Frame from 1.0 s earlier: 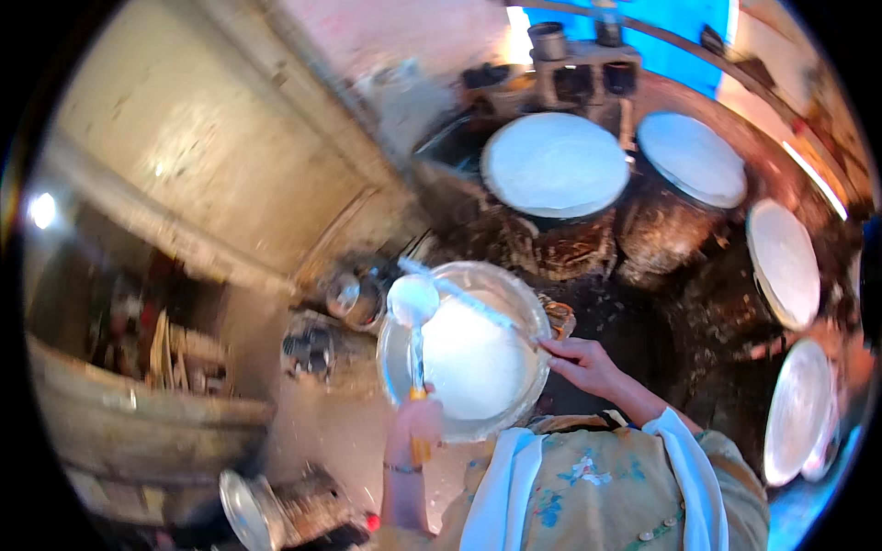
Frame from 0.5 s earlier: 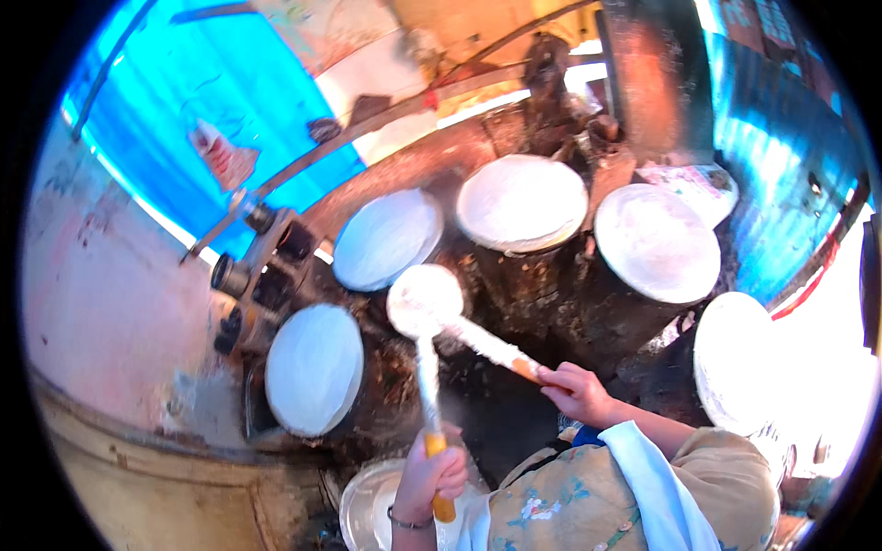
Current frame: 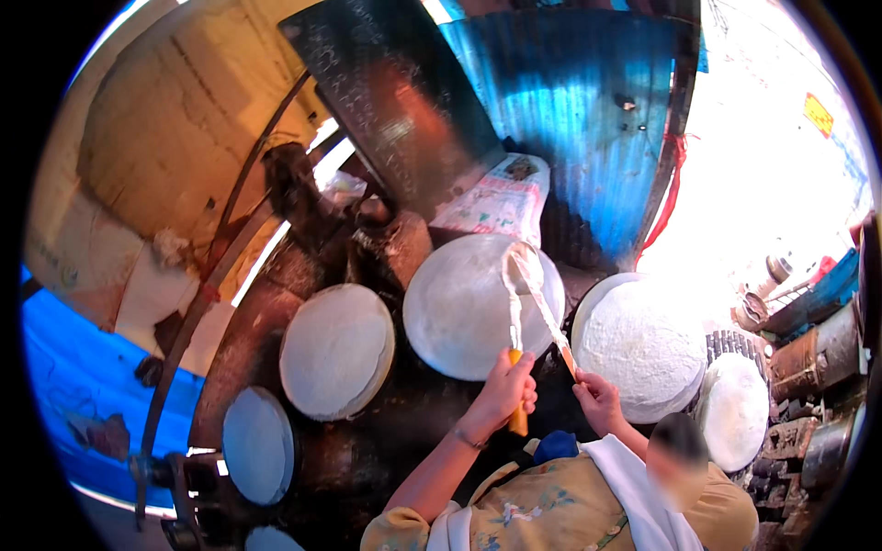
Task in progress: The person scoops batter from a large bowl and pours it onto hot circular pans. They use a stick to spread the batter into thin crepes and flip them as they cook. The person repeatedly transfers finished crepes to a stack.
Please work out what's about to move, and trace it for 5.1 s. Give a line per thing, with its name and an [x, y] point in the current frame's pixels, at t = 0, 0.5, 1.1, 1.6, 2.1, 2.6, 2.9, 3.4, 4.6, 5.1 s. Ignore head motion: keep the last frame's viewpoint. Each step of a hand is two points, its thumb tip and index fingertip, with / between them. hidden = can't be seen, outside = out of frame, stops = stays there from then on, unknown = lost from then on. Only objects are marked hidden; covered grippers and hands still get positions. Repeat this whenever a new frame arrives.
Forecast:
metal ladle with yellow handle: [515, 328] [497, 274] [437, 300] [367, 386] [332, 369] [325, 409] [340, 399] [346, 407] [356, 491] [360, 494]
flat wooden spreading stick: [554, 329] [558, 331] [527, 318] [515, 293] [486, 306] [490, 319] [480, 330] [498, 336] [480, 392] [506, 383]
left hand: [528, 357]/[524, 350] [489, 311]/[492, 285] [448, 336]/[438, 317] [394, 439]/[400, 432] [353, 430]/[361, 431] [374, 456]/[357, 430] [384, 453]/[370, 423] [389, 459]/[374, 426] [392, 531]/[383, 504] [394, 533]/[387, 506]
right hand: [574, 388]/[574, 375] [553, 353]/[553, 347] [528, 323]/[525, 322] [529, 310]/[528, 310] [517, 327]/[516, 328] [546, 319]/[541, 320] [536, 326]/[535, 328] [554, 320]/[551, 321] [487, 409]/[488, 411] [518, 405]/[519, 412]

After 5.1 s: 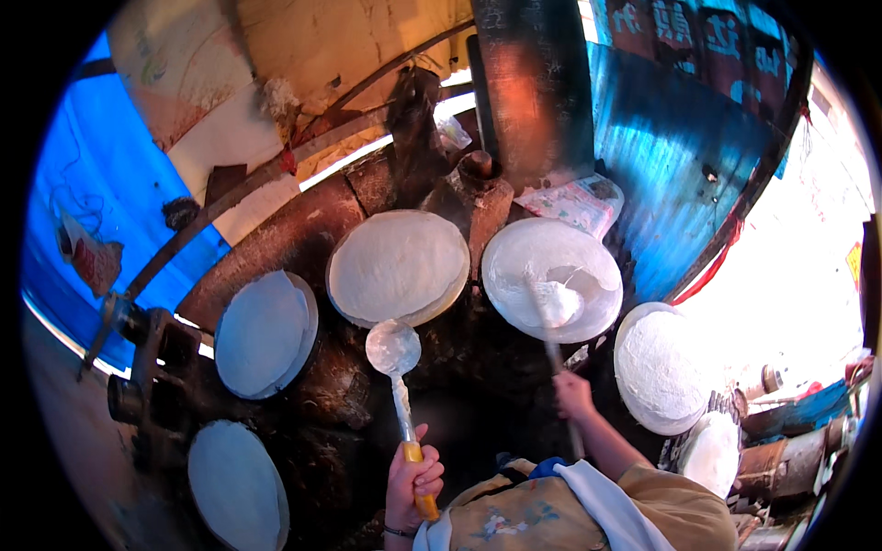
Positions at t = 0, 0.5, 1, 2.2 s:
metal ladle with yellow handle: [401, 408] [427, 379] [464, 379] [552, 321]
flat wooden spreading stick: [554, 353] [605, 351] [567, 324] [549, 312]
left hand: [426, 460]/[424, 430] [440, 433]/[444, 406] [467, 433]/[474, 403] [577, 350]/[566, 347]
right hand: [557, 376]/[556, 383] [603, 366]/[597, 375] [566, 335]/[566, 327] [563, 368]/[556, 367]

